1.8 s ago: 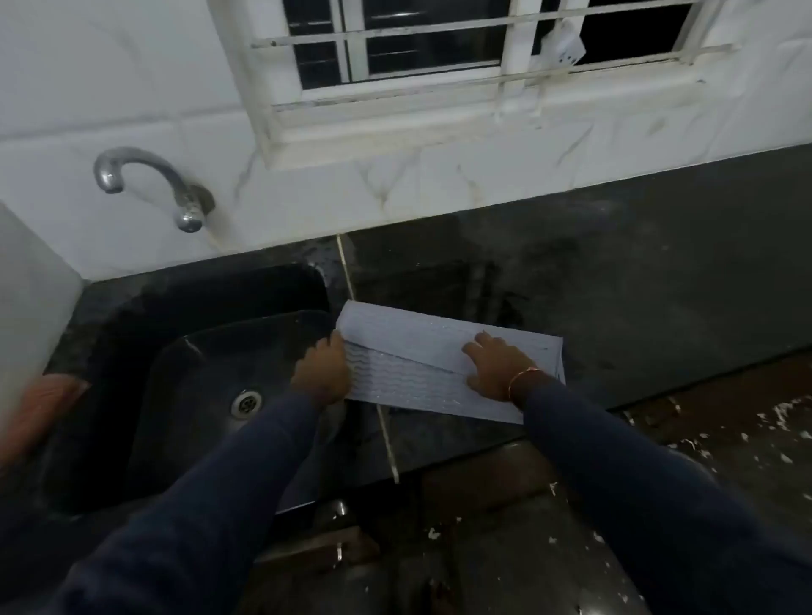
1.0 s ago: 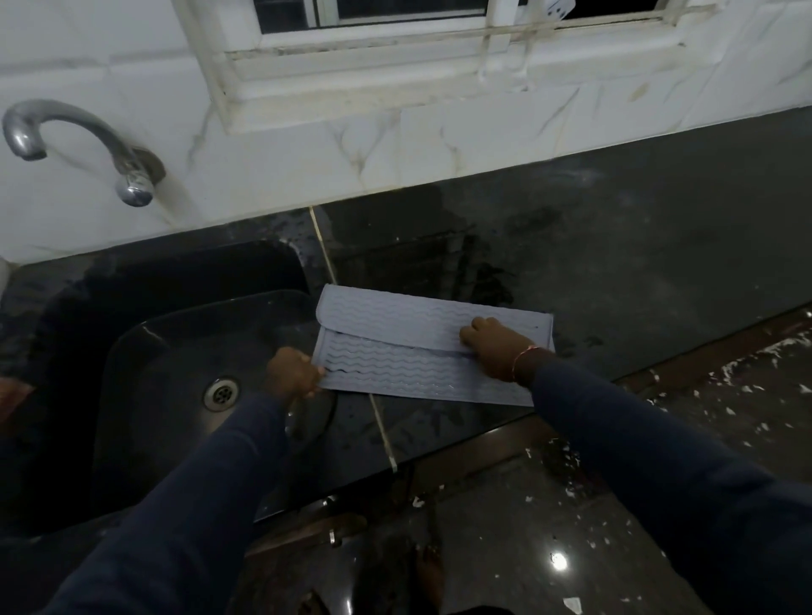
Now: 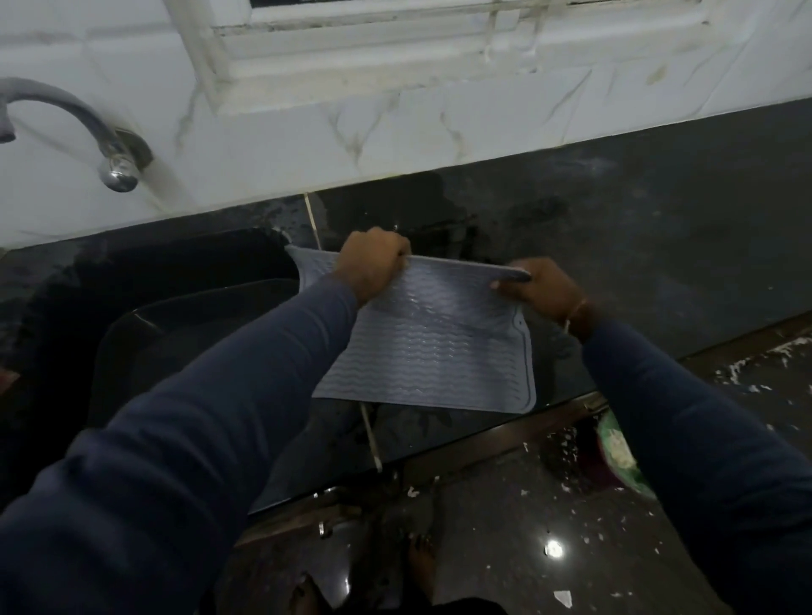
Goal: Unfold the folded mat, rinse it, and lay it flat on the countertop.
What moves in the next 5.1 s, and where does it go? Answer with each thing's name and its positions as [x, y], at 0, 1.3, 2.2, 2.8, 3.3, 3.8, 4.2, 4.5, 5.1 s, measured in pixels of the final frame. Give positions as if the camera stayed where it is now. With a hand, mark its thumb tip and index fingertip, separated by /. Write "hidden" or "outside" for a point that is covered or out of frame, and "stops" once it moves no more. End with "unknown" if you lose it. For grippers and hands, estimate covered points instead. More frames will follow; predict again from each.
gray ridged silicone mat: [419, 330] [260, 306] [40, 308] outside outside outside outside outside [404, 300]
left hand: [404, 256]/[404, 258] [251, 201]/[216, 104] [49, 202]/[23, 204] outside outside outside outside outside [319, 302]/[286, 309]
right hand: [496, 289]/[502, 292] [287, 151]/[306, 168] [283, 226]/[299, 224] [189, 167]/[203, 175] [175, 147]/[190, 168] [131, 122]/[150, 142] [136, 106]/[164, 130] [265, 171]/[286, 194] [504, 316]/[511, 331]

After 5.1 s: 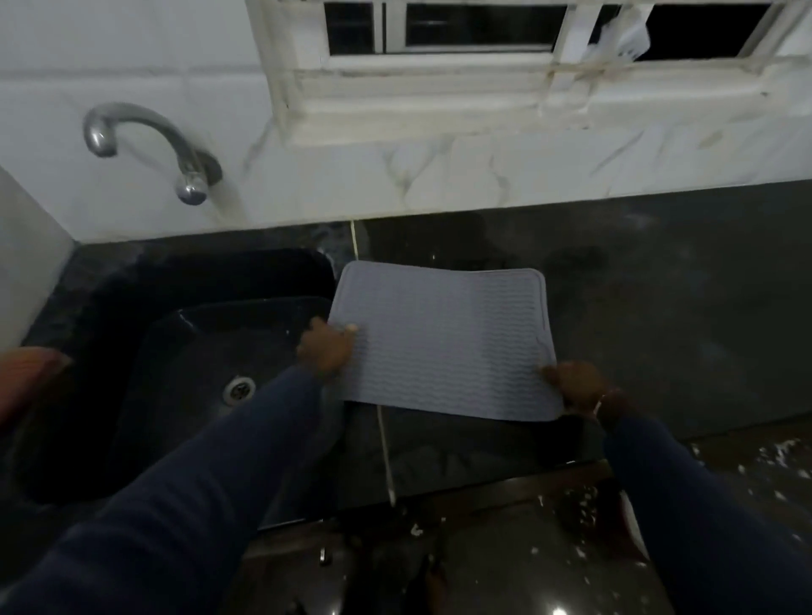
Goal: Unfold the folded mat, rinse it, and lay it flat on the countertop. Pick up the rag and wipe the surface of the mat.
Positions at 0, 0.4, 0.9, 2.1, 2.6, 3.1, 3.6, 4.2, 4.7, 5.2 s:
gray ridged silicone mat: [444, 340] [461, 329] [467, 356] [259, 376] [259, 376] [421, 352] [449, 346] [443, 353] [468, 351] [474, 352]
orange checkered rag: [23, 380] [23, 380] [23, 380] [31, 380] [197, 347] [523, 375] [349, 400] [422, 380] stops
left hand: [355, 327]/[321, 330] [334, 322]/[332, 335] [347, 376]/[343, 389] [15, 402]/outside [173, 387]/[173, 355] [336, 408]/[331, 406] [330, 412]/[326, 440] [345, 385]/[341, 386] [348, 376]/[343, 388] [349, 406]/[331, 415]
right hand: [536, 364]/[542, 380] [553, 320]/[558, 338] [564, 368]/[579, 392] [58, 421]/[69, 428] [151, 346]/[158, 356] [489, 363]/[510, 374] [341, 393]/[337, 381] [547, 381]/[572, 388] [588, 350]/[602, 354] [458, 368]/[476, 370]

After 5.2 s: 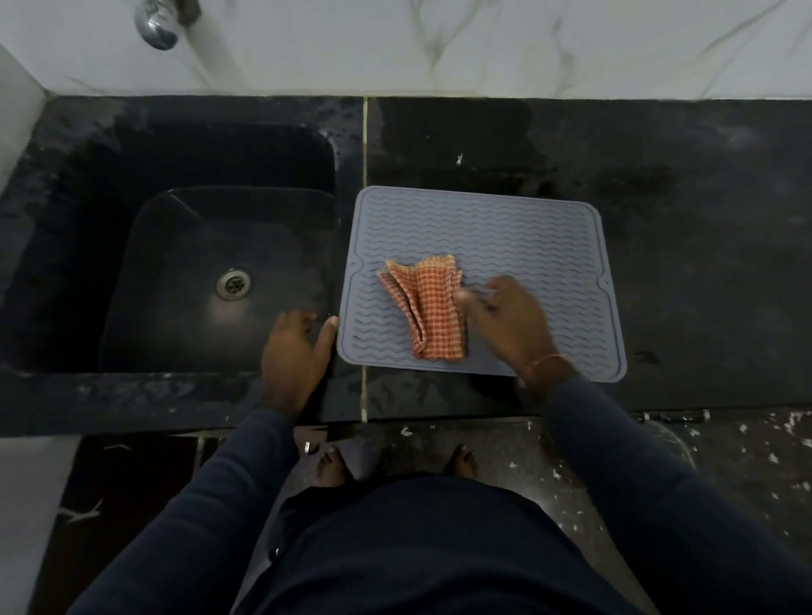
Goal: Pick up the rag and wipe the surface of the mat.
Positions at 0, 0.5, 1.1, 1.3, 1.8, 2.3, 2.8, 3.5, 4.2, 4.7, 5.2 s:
gray ridged silicone mat: [480, 278] [466, 281] [460, 282] [461, 282] [461, 281] [458, 280] [465, 280] [457, 280] stops
orange checkered rag: [429, 304] [504, 305] [529, 319] [481, 316] [530, 307] [480, 285] [409, 284] [524, 305] [429, 311] [484, 312] [555, 329]
left hand: [331, 317]/[313, 323] [343, 326]/[327, 315] [340, 332]/[338, 303] [335, 332]/[339, 305] [336, 336]/[336, 307] [337, 336]/[335, 306] [338, 335]/[335, 308] [340, 333]/[336, 307] [335, 336]/[330, 303] [336, 337]/[326, 303] [337, 334]/[336, 310]
right hand: [457, 294]/[479, 298] [470, 286]/[491, 291] [501, 304]/[520, 325] [470, 328]/[477, 317] [501, 299]/[524, 301] [454, 265]/[472, 281] [385, 251]/[403, 272] [497, 280]/[519, 298] [404, 302]/[419, 295] [457, 295]/[478, 307] [538, 292]/[560, 318]

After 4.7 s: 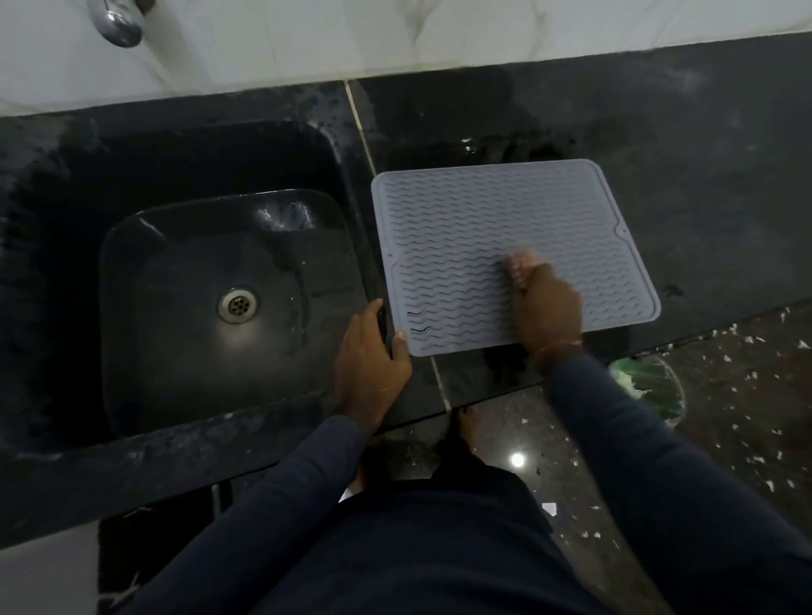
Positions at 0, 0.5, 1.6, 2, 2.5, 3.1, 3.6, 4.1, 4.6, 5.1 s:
orange checkered rag: [524, 279] [593, 280] [401, 288] [400, 283] [406, 279] [412, 299] [411, 322] [410, 291] [425, 370] [400, 282]
left hand: [399, 333]/[377, 301] [401, 330]/[387, 306] [403, 328]/[388, 302] [401, 329]/[390, 303] [400, 329]/[391, 305] [400, 329]/[392, 307] [372, 331]/[357, 293] [366, 332]/[355, 298] [372, 334]/[359, 299] [403, 323]/[381, 311]
right hand: [517, 266]/[529, 274] [587, 249]/[604, 270] [389, 270]/[394, 273] [376, 261]/[394, 278] [389, 255]/[393, 269] [390, 276]/[393, 288] [387, 301]/[392, 315] [391, 269]/[390, 278] [399, 350]/[404, 364] [398, 272]/[401, 276]

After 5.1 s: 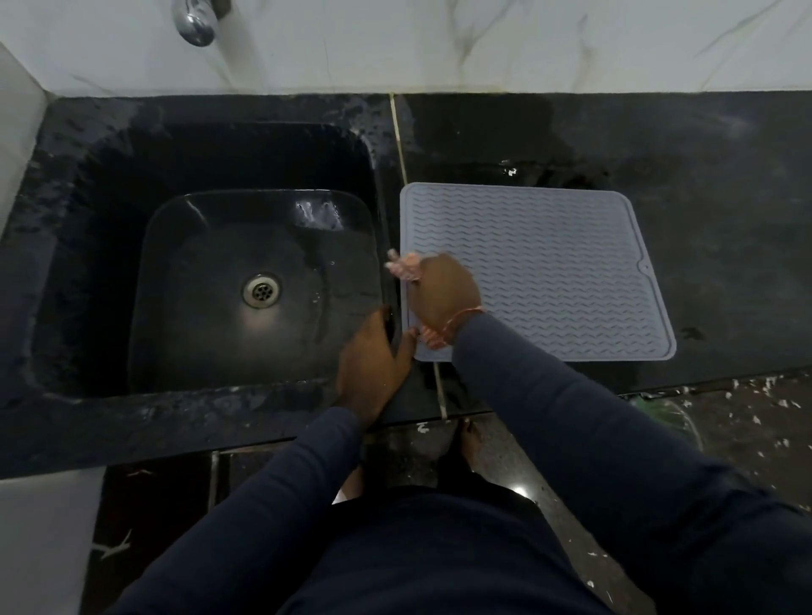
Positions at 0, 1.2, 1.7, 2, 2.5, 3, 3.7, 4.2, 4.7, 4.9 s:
gray ridged silicone mat: [528, 269] [546, 259] [552, 255] [547, 258] [536, 269] [536, 268] [532, 264] [537, 257] [549, 252] [552, 247]
orange checkered rag: [414, 287] [574, 254] [501, 250] [556, 249] [595, 292] [543, 292] [532, 266] [541, 239] [547, 203] [433, 222]
left hand: [411, 325]/[392, 312] [421, 283]/[382, 271] [416, 284]/[379, 278] [412, 282]/[385, 285] [408, 290]/[381, 296] [405, 285]/[389, 305] [406, 284]/[379, 272] [408, 286]/[398, 263] [414, 285]/[396, 262] [417, 285]/[396, 261]
right hand: [413, 276]/[416, 281] [559, 222]/[571, 236] [483, 222]/[483, 237] [545, 232]/[544, 233] [583, 257]/[590, 270] [525, 255]/[532, 270] [525, 239]/[538, 247] [539, 205]/[543, 218] [540, 182]/[547, 195] [438, 224]/[435, 210]

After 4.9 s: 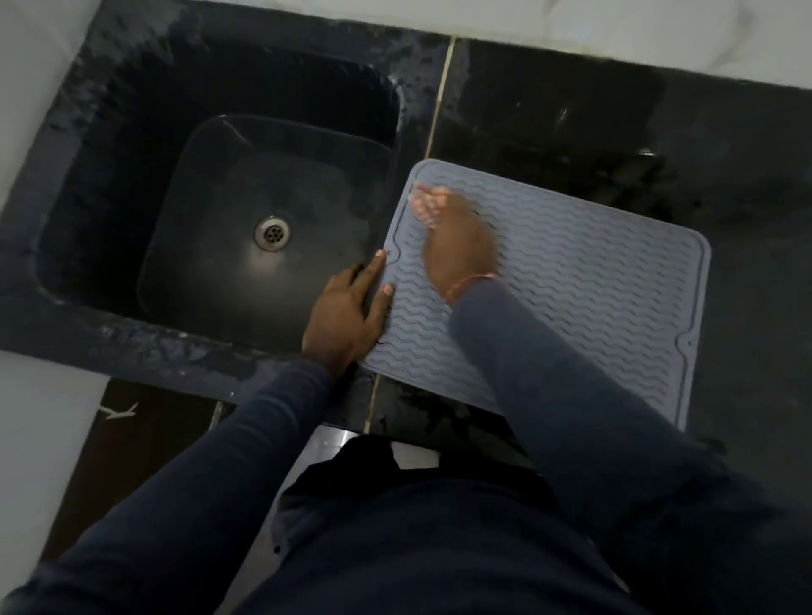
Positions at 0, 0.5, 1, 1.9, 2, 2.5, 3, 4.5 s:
gray ridged silicone mat: [540, 297] [527, 298] [519, 301] [509, 306] [510, 305] [522, 311] stops
orange checkered rag: [433, 216] [497, 254] [509, 269] [519, 323] [534, 351] [561, 378] [528, 360] [453, 282]
left hand: [388, 285]/[378, 250] [385, 285]/[378, 248] [377, 287]/[374, 250] [386, 298]/[375, 256] [393, 305]/[376, 257] [357, 309]/[350, 280] [354, 314]/[364, 294] [355, 299]/[353, 269]
right hand: [437, 221]/[441, 201] [498, 241]/[508, 227] [499, 251]/[511, 267] [512, 281]/[536, 305] [535, 312]/[559, 327] [563, 354]/[580, 363] [528, 328]/[548, 335] [450, 268]/[467, 265]

